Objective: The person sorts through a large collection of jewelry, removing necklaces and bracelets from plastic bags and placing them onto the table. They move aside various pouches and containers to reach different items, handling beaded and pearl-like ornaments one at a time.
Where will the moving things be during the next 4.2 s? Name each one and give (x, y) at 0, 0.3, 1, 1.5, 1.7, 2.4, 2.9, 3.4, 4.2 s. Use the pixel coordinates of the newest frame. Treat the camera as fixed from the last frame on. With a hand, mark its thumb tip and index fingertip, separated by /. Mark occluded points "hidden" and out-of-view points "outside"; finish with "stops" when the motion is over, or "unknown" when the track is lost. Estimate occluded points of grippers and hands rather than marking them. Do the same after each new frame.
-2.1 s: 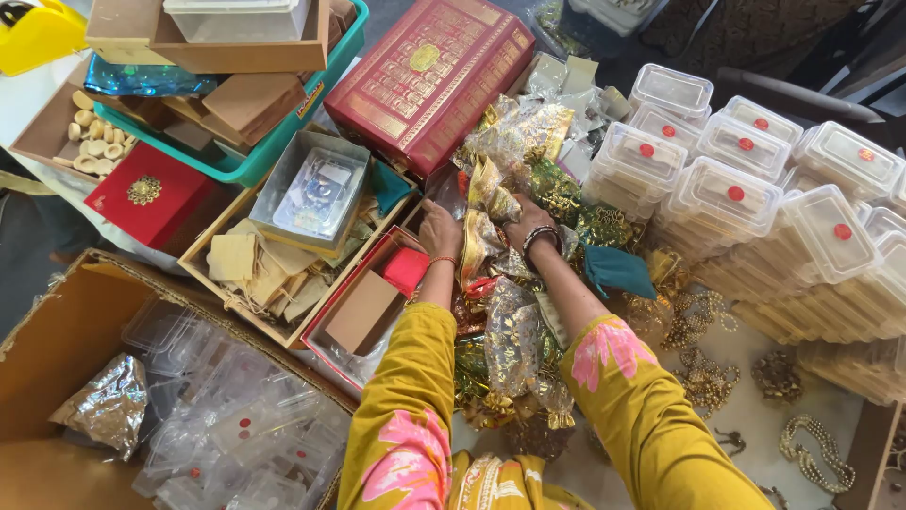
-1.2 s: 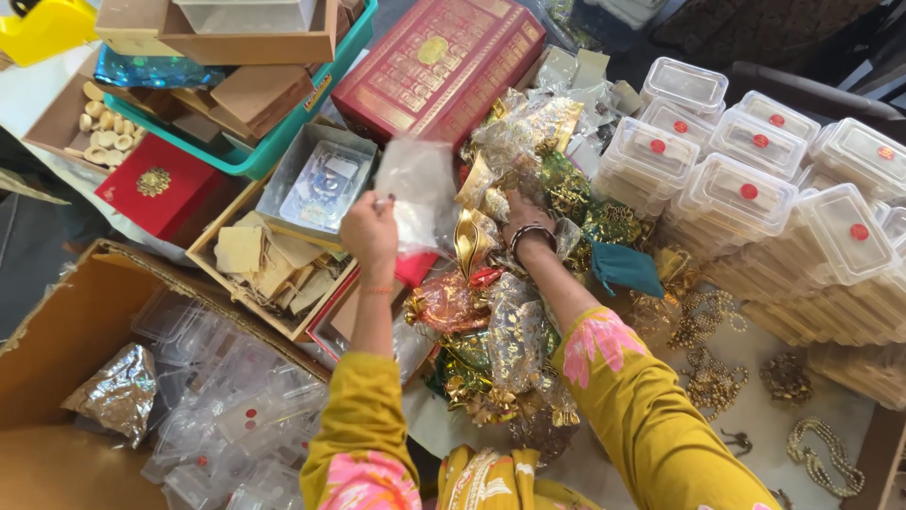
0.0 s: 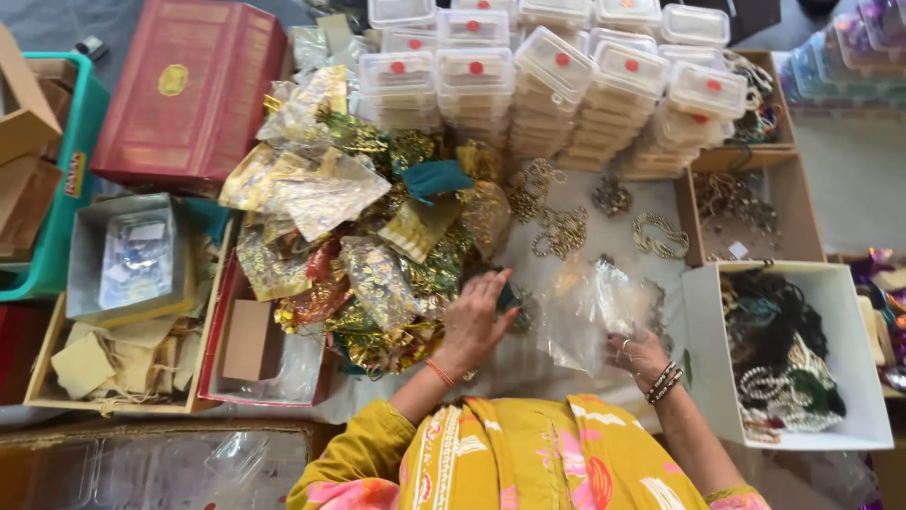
bunch of clear plastic bags: (592, 312) (576, 341) (600, 348) (558, 335) (536, 324) (551, 310) (580, 333) (583, 336) (570, 318)
small teal cloth pouch: (505, 295) (502, 288) (520, 297) (544, 262) (535, 269) (552, 332) (583, 350) (576, 344) (569, 335)
small silvery ornament: (521, 315) (521, 315) (521, 315) (521, 315) (521, 315) (521, 315) (542, 315) (557, 326) hidden
left hand: (518, 312)/(507, 271) (476, 310)/(479, 292) (506, 291)/(508, 268) (520, 276)/(530, 252) (517, 284)/(522, 262) (538, 330)/(542, 312) (513, 313)/(517, 300) (531, 308)/(531, 301) (481, 362)/(482, 336)
right hand: (614, 341)/(613, 324) (608, 361)/(603, 353) (631, 377)/(632, 358) (587, 353)/(585, 342) (554, 334)/(554, 324) (558, 333)/(561, 320) (600, 357)/(605, 347) (592, 352)/(591, 339) (586, 342)/(588, 329)

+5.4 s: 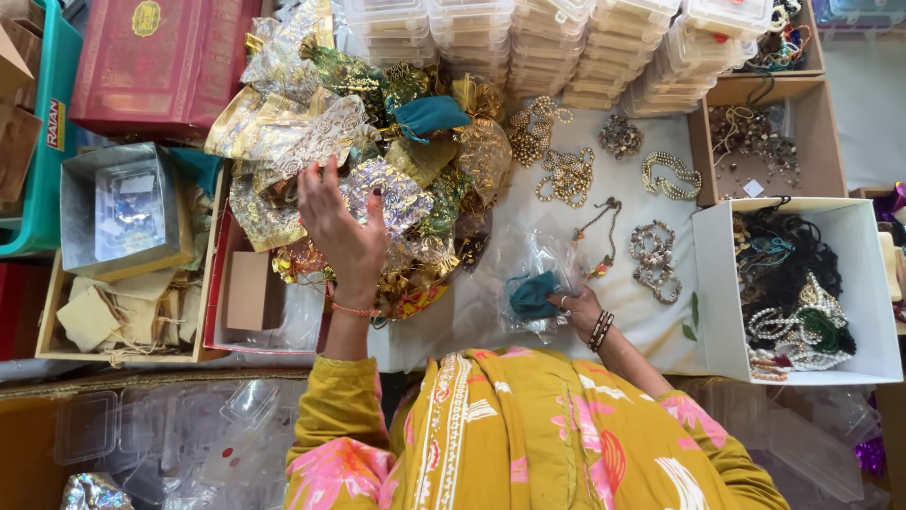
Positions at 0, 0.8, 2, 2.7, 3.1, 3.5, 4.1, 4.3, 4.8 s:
bunch of clear plastic bags: (532, 276) (550, 278) (517, 246) (538, 243) (553, 244) (531, 237) stops
small teal cloth pouch: (534, 295) (547, 296) (509, 254) (510, 252) (493, 259) stops
purple and gold pouch: (385, 195) (263, 256) stops
small clear plastic bag: hidden hidden hidden (608, 264) (603, 271) (613, 279) (612, 252) (617, 252) (572, 255)
left hand: (371, 193)/(328, 157) (485, 229)/(485, 210) (502, 268)/(502, 242) (511, 273)/(511, 245) (571, 246)/(550, 205) (601, 249)/(597, 246) (608, 226)/(585, 196) (639, 263)/(609, 240) (563, 268)/(567, 244)
right hand: (550, 296)/(548, 283) (563, 298)/(563, 286) (541, 265)/(549, 265) (624, 256)/(618, 257) (638, 252)/(629, 255) (650, 256)/(637, 249) (628, 255)/(630, 260) (615, 267)/(623, 262) (583, 251)/(575, 258)

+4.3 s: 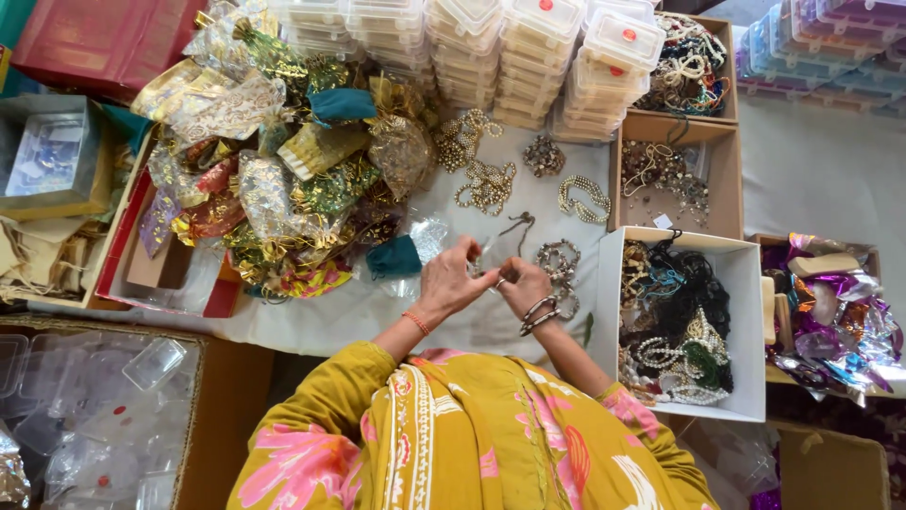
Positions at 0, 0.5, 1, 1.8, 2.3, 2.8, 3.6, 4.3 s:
gold pearl bead necklace: (487, 187) (487, 187) (470, 185) (513, 205) (470, 237) (459, 245) (480, 262) (481, 270)
small clear plastic bag: (488, 262) (449, 260) (410, 251) (429, 221) (444, 222) (462, 242) (479, 239) (481, 248)
left hand: (495, 273)/(473, 249) (434, 270)/(442, 248) (387, 262)/(398, 241) (437, 240)/(451, 215) (466, 246)/(457, 217) (445, 250)/(456, 215) (465, 247)/(478, 244) (459, 254)/(468, 240)
right hand: (493, 278)/(502, 275) (461, 258)/(456, 265) (450, 197)/(466, 148) (517, 193)/(520, 178) (471, 243)/(473, 216) (505, 239)/(495, 212) (519, 225)/(501, 221) (511, 249)/(501, 245)

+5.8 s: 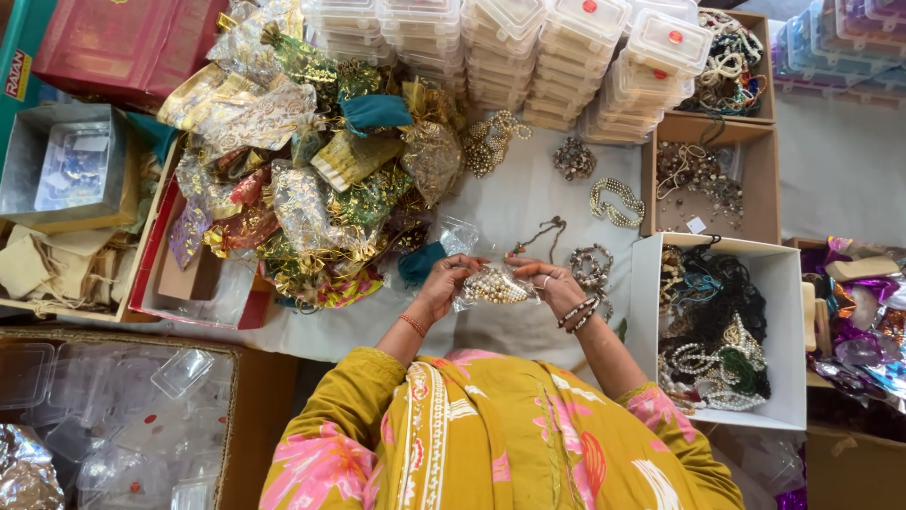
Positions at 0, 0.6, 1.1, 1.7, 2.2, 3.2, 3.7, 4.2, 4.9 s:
gold pearl bead necklace: (495, 286) (495, 270) (454, 273) (398, 275) (464, 285) (508, 299) stops
small clear plastic bag: (495, 283) (493, 274) (454, 277) (398, 278) (464, 287) (509, 302) stops
left hand: (473, 270)/(476, 271) (452, 268)/(466, 266) (433, 280)/(438, 273) (375, 287)/(374, 277) (434, 284)/(436, 271) (431, 280)/(426, 265) (429, 280)/(425, 267) (454, 277)/(446, 243) (454, 274)/(456, 245)
right hand: (533, 283)/(519, 274) (520, 270)/(513, 260) (505, 274)/(495, 266) (436, 276)/(434, 256) (477, 283)/(471, 272) (477, 241)/(480, 232) (475, 235)/(478, 231) (469, 243)/(471, 234) (484, 237)/(483, 244)

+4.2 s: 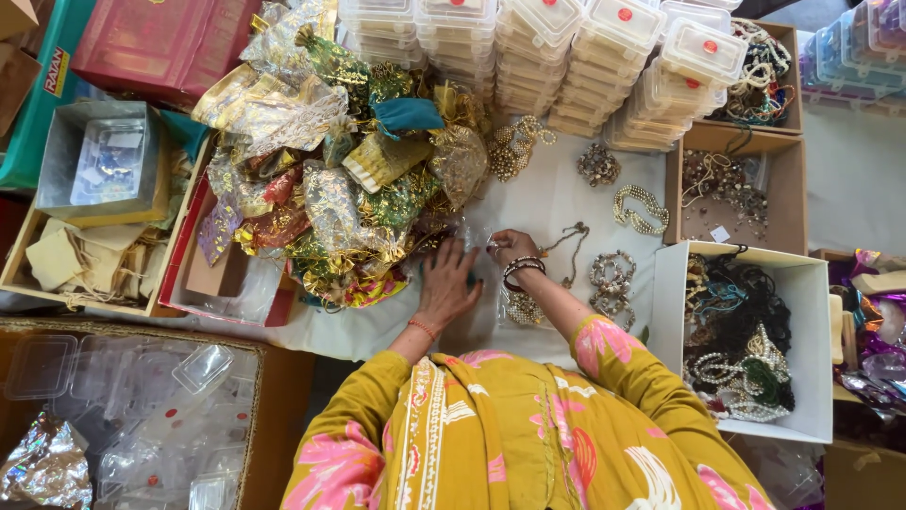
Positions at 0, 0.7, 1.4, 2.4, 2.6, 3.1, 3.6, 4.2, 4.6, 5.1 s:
small teal cloth pouch: (443, 268) (424, 273) stops
gold pearl bead necklace: (518, 146) (518, 146) (518, 146) (518, 146) (518, 146) (518, 146) (518, 146) (516, 139) (516, 177) (519, 191)
small clear plastic bag: hidden (487, 240) (556, 258) (523, 245) (513, 249) (519, 257) (502, 256) (478, 231) (477, 231) (476, 240)
left hand: (476, 282)/(470, 248) (475, 279)/(478, 251) (473, 278)/(476, 250) (501, 235)/(503, 234) (481, 236)/(482, 233) (520, 260)/(494, 235) (503, 272)/(503, 249) (464, 266)/(467, 259) (455, 259)/(460, 250) (459, 257)/(455, 251)
right hand: (490, 248)/(491, 239) (504, 243)/(503, 250) (608, 241)/(605, 246) (589, 252)/(555, 252) (568, 264)/(547, 260) (541, 265)/(546, 269) (515, 261)/(519, 270) (502, 181)/(500, 148) (512, 217)/(511, 202) (527, 199)/(523, 185)

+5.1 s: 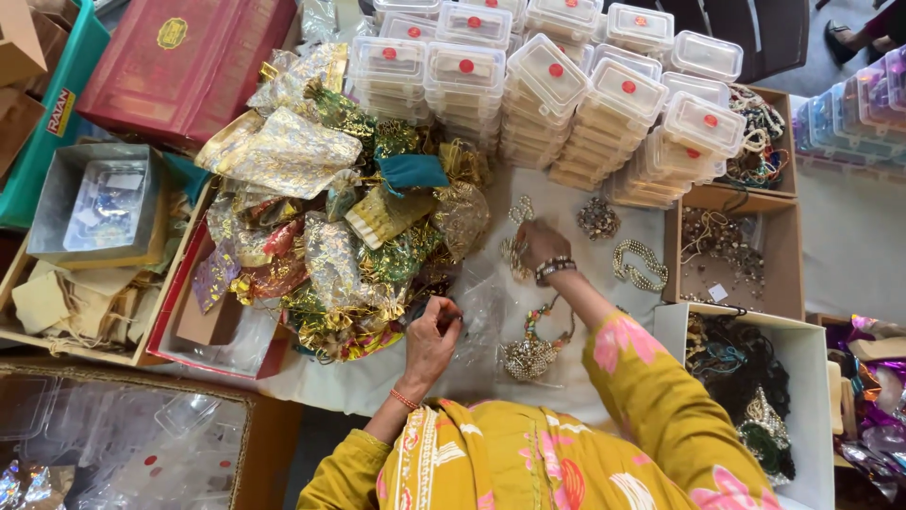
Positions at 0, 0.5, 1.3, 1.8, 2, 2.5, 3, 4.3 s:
gold pearl bead necklace: (518, 244) (512, 255) (567, 304) (530, 345) (530, 346) (539, 343) (541, 334) (508, 343)
small clear plastic bag: (476, 300) (473, 299) (475, 289) (481, 309) (471, 315) (462, 310) (472, 315) (507, 330)
left hand: (458, 318)/(454, 311) (460, 319)/(448, 319) (483, 317)/(506, 308) (500, 333)/(519, 293) (500, 337)/(516, 307) (498, 328)/(509, 314) (515, 345)/(505, 304) (501, 348)/(504, 308)
right hand: (526, 254)/(522, 239) (515, 278)/(506, 250) (562, 299)/(571, 274) (521, 338)/(517, 314) (520, 335)/(516, 319) (531, 333)/(522, 324) (533, 321)/(523, 303) (556, 332)/(547, 315)

